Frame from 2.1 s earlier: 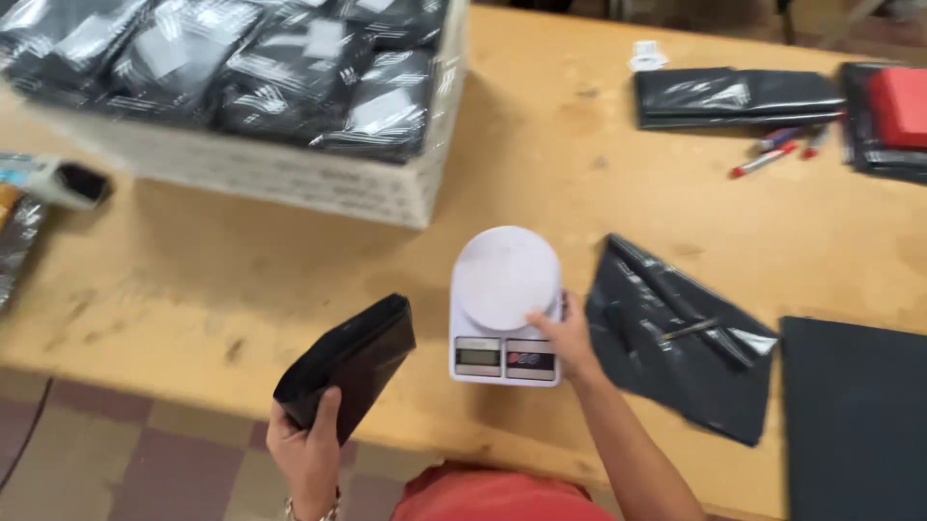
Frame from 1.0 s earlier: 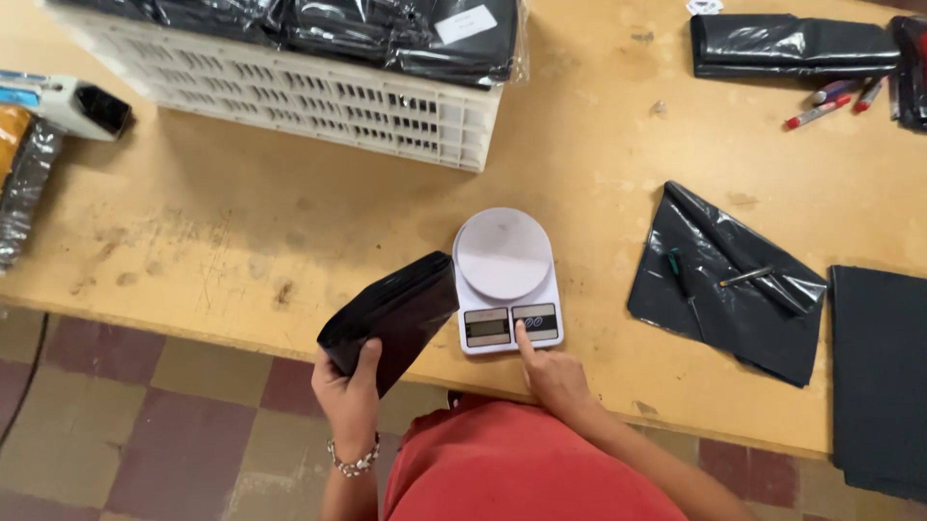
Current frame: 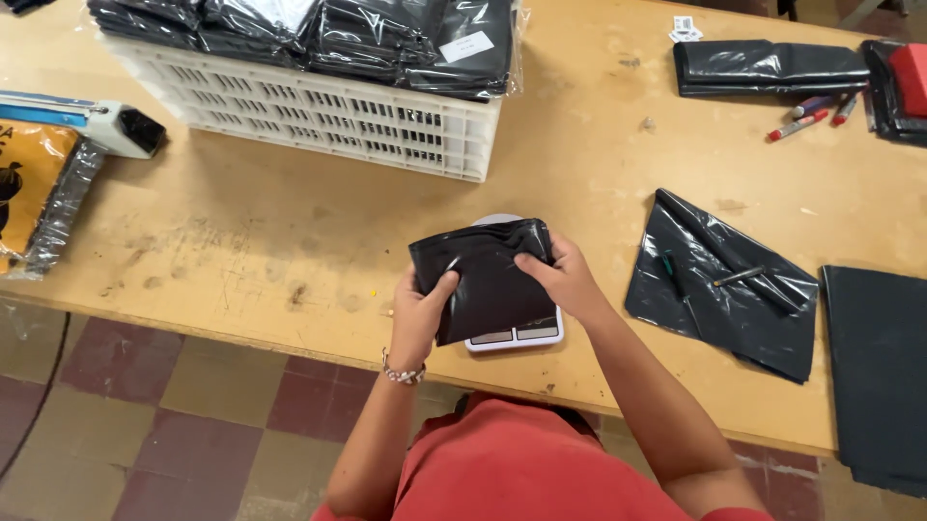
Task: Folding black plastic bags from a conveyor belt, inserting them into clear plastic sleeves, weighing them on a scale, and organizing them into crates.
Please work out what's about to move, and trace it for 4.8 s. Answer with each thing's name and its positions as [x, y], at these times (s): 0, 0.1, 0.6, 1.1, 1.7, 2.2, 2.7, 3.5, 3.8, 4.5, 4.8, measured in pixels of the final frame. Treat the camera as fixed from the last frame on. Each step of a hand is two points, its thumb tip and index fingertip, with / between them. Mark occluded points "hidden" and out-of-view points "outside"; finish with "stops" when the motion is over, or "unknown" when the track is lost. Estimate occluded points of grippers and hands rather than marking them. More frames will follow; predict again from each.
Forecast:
folded bundle of black plastic bags: [485, 279] [492, 281] [512, 284] [513, 253] [515, 261] [527, 273] [521, 267] [499, 263] stops
left hand: [456, 272]/[444, 259] [458, 274]/[453, 264] [503, 289]/[505, 262] [473, 255]/[472, 255] [489, 266]/[475, 252] [493, 275]/[499, 244] [478, 313]/[501, 265] [476, 248]/[461, 230] [476, 241]/[468, 238] [412, 257]/[401, 255] [351, 295]/[345, 292]
right hand: [512, 255]/[520, 246] [520, 255]/[528, 246] [518, 291]/[510, 251] [537, 237]/[539, 216] [535, 264]/[541, 230] [556, 253]/[562, 251] [532, 253]/[538, 226] [534, 250]/[524, 232] [531, 238]/[530, 224] [601, 225]/[600, 214] [666, 250]/[659, 246]

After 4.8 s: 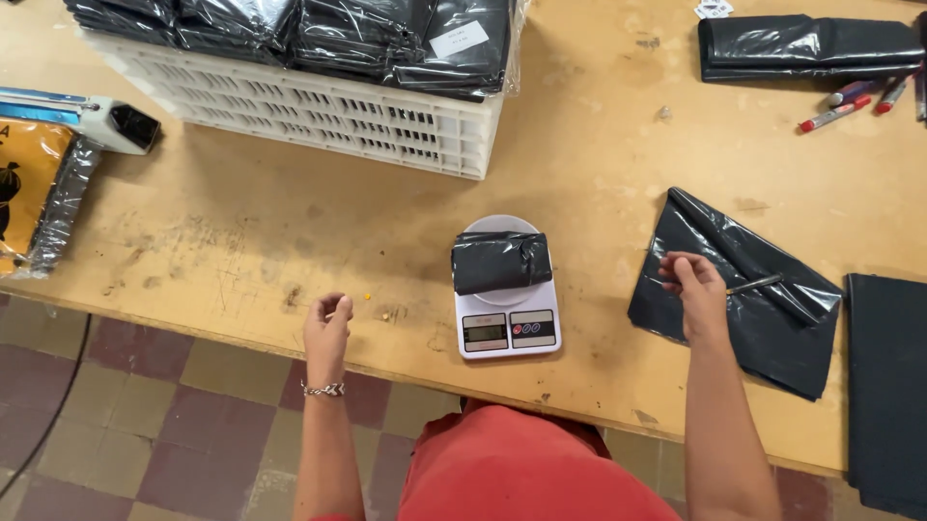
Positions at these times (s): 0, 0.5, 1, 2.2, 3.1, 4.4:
folded bundle of black plastic bags: [501, 262] [501, 262] [501, 262] [496, 332] [524, 375] [510, 260]
left hand: [348, 301]/[343, 297] [363, 298]/[360, 293] [376, 304]/[373, 297] [494, 360]/[485, 340] [476, 369]/[487, 335] [369, 287]/[361, 281]
right hand: [680, 258]/[673, 253] [663, 262]/[657, 259] [602, 255]/[602, 245] [527, 329]/[534, 280] [560, 356]/[561, 350] [681, 272]/[686, 263]

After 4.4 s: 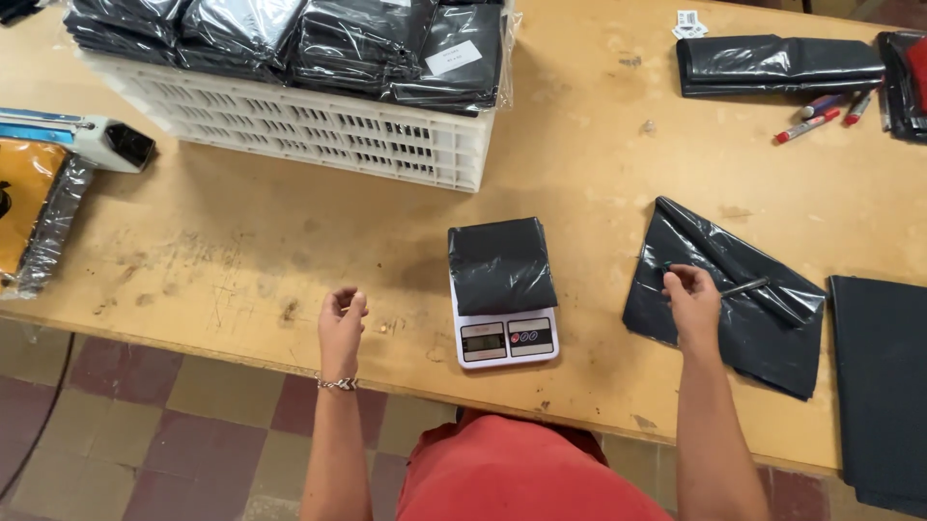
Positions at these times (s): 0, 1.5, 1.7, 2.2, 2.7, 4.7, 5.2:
folded bundle of black plastic bags: [501, 266] [503, 265] [502, 264] [499, 263] [478, 293] hidden hidden
left hand: [362, 296]/[354, 290] [462, 258]/[446, 255] [464, 259]/[446, 256] [464, 264]/[450, 256] [454, 287]/[447, 273] unknown
right hand: [667, 274]/[672, 266] [542, 256]/[556, 240] [539, 255]/[554, 239] [529, 263]/[545, 242] [520, 279]/[514, 259] [837, 260]/[765, 239] unknown

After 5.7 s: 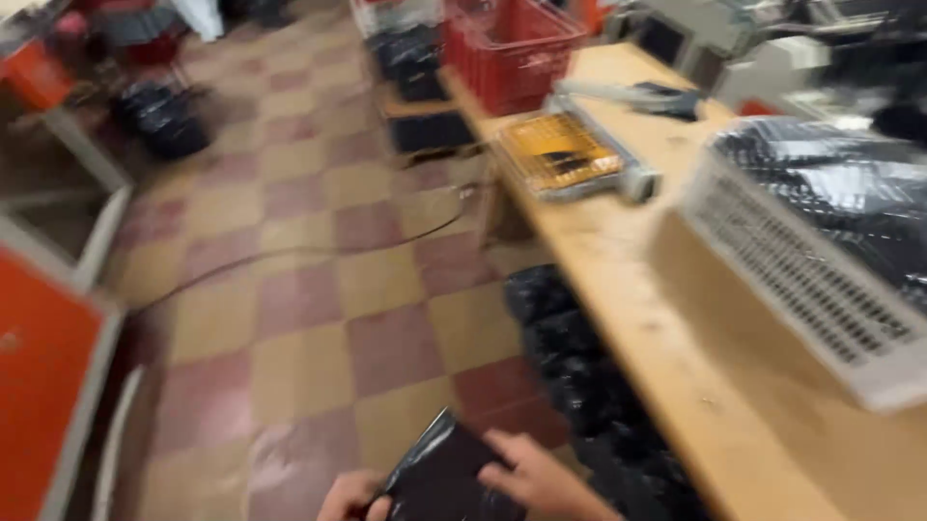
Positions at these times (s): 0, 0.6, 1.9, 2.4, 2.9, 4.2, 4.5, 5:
folded bundle of black plastic bags: [446, 475] [312, 256] hidden outside outside outside outside outside
left hand: [381, 490]/[397, 486] [288, 282]/[283, 290] unknown
right hand: [482, 474]/[474, 443] [340, 252]/[334, 252] unknown

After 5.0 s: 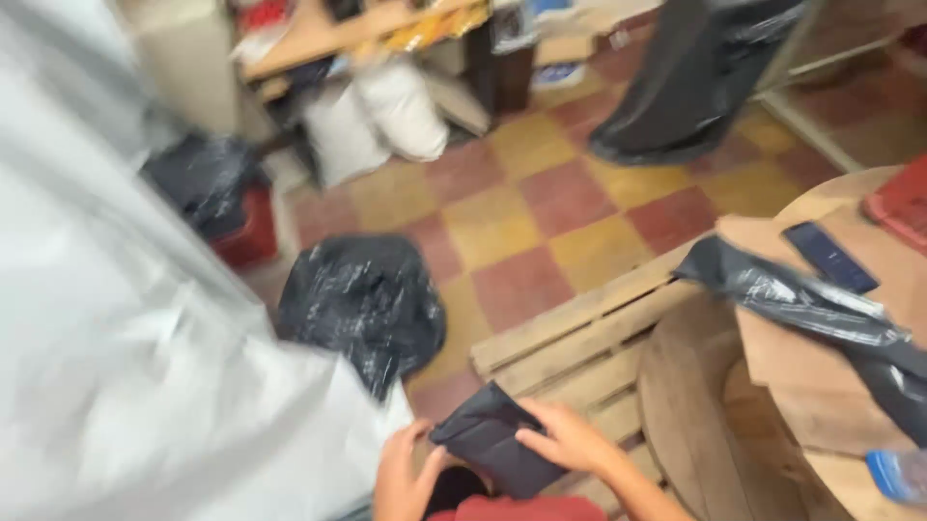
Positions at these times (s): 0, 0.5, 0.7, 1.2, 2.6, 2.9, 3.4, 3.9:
folded bundle of black plastic bags: [497, 440] [547, 175] [577, 146] [697, 58] outside outside hidden hidden
folded bundle of black plastic bags: hidden outside outside outside outside outside outside [646, 7]
left hand: [441, 453]/[429, 428] [483, 217]/[483, 212] [539, 165]/[544, 168] [670, 73]/[672, 70] outside outside [800, 32]/[808, 44] [640, 65]/[648, 83]
right hand: [520, 435]/[510, 406] [565, 191]/[579, 180] [598, 160]/[610, 156] [713, 73]/[717, 77] outside outside [759, 51]/[773, 66] [602, 99]/[600, 114]

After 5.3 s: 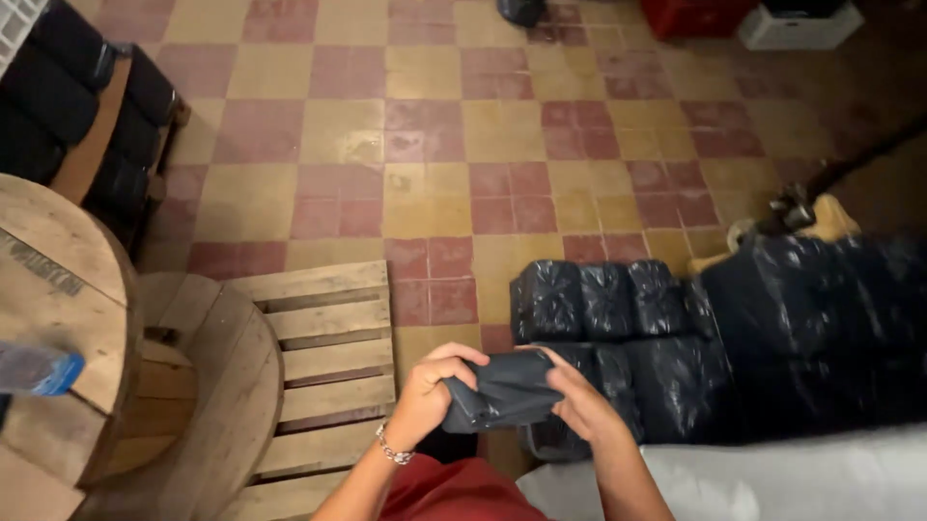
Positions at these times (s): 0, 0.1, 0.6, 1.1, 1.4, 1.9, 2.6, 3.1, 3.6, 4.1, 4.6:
folded bundle of black plastic bags: [501, 391] [489, 332] [447, 73] outside outside outside outside outside outside outside outside
left hand: [451, 383]/[473, 389] [439, 331]/[464, 327] [425, 77]/[426, 82] outside outside outside outside outside outside outside outside
right hand: [560, 361]/[521, 348] [518, 320]/[509, 296] [468, 55]/[474, 33] outside outside outside outside outside outside outside outside

